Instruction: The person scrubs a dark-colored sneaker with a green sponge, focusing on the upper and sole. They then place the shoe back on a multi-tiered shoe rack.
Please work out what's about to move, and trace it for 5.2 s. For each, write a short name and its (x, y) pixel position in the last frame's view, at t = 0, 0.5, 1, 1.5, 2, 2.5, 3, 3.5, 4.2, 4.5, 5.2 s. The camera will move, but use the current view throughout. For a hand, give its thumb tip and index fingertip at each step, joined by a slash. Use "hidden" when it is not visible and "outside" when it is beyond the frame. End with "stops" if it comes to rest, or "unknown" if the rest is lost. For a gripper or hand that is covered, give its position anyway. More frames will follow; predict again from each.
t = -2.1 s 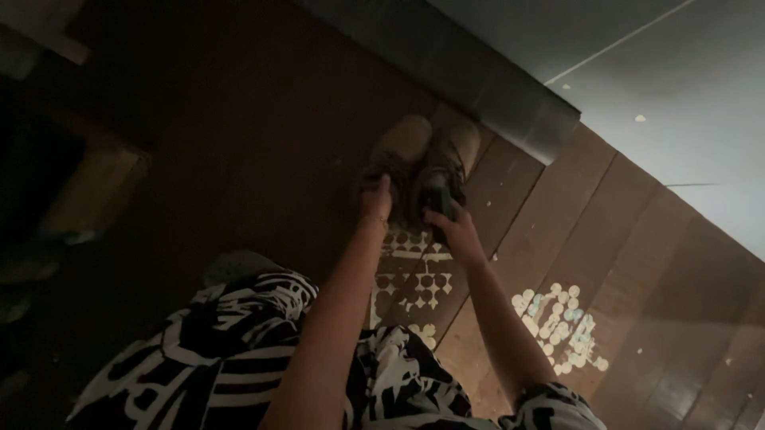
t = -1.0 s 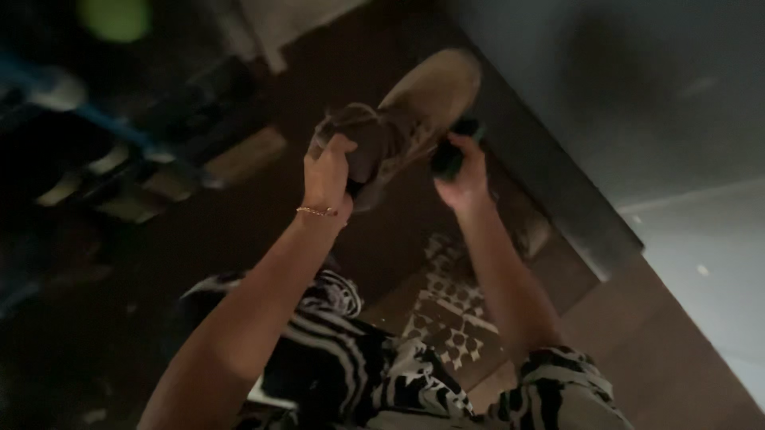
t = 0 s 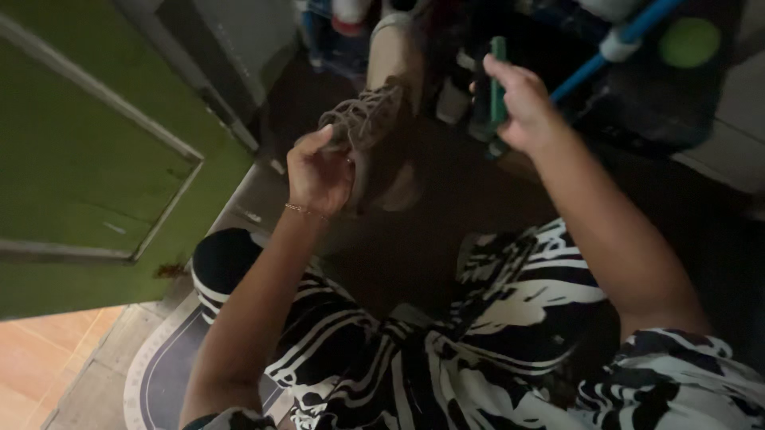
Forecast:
tan lace-up boot: (380, 113) (360, 153) (369, 180) (359, 178) (313, 110) (325, 74) (325, 62) (334, 68) (338, 60) (329, 40) (308, 48)
green scrubbing brush: (491, 90) (385, 155) (397, 189) (375, 157) (406, 140) (403, 137) (395, 135) (367, 108) (379, 136) (431, 96) (432, 67)
left hand: (328, 134)/(345, 124) (334, 157)/(342, 155) (389, 220)/(381, 212) (335, 184)/(341, 167) (319, 138)/(320, 129) (346, 89)/(344, 92) (341, 79)/(339, 66) (332, 90)/(324, 91) (344, 80)/(336, 63) (350, 82)/(328, 66) (386, 100)/(387, 99)
right hand: (490, 59)/(479, 69) (376, 152)/(378, 140) (388, 189)/(391, 178) (380, 166)/(367, 143) (406, 144)/(408, 125) (403, 144)/(408, 130) (393, 140)/(400, 132) (362, 119)/(371, 101) (382, 138)/(389, 132) (426, 111)/(440, 91) (431, 84)/(434, 57)

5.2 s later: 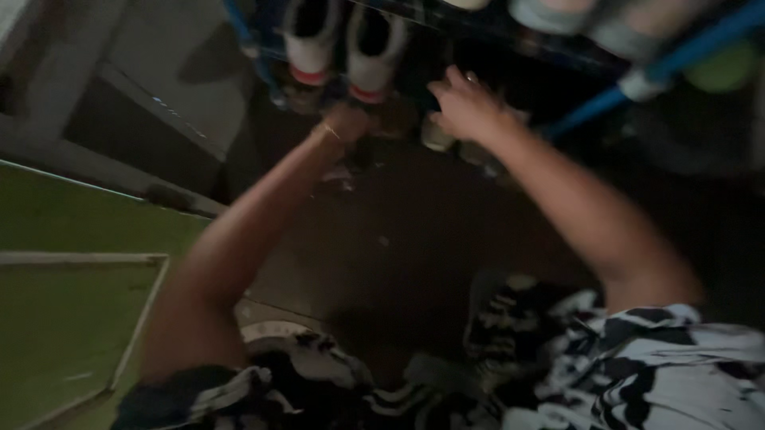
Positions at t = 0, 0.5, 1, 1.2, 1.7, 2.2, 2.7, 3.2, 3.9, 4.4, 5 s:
tan lace-up boot: hidden outside outside outside outside outside (578, 307) (309, 227) (305, 145) (312, 135) (319, 135)
green scrubbing brush: (433, 96) hidden hidden hidden hidden hidden hidden hidden hidden (333, 85) (333, 85)
left hand: (372, 126)/(372, 121) (668, 388)/(681, 308) outside outside outside outside (553, 356)/(510, 271) (314, 246)/(302, 240) (293, 142)/(286, 125) (301, 122)/(297, 116) (314, 108)/(308, 101)
right hand: (437, 119)/(433, 82) outside/(716, 401) outside outside outside outside (588, 342)/(582, 325) (345, 237)/(342, 234) (332, 150)/(337, 144) (333, 128)/(340, 120) (352, 100)/(366, 97)

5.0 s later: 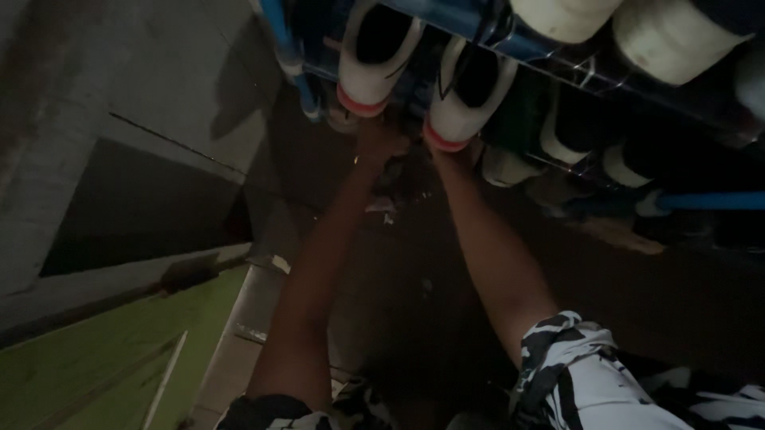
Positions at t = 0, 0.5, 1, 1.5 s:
tan lace-up boot: (404, 146) (382, 170) stops
left hand: (398, 113)/(391, 103) (447, 225)/(412, 175) (508, 275)/(480, 211) (564, 320)/(511, 256)
right hand: (437, 103)/(449, 98) (450, 228)/(471, 189) (510, 258)/(543, 197) (565, 300)/(620, 222)

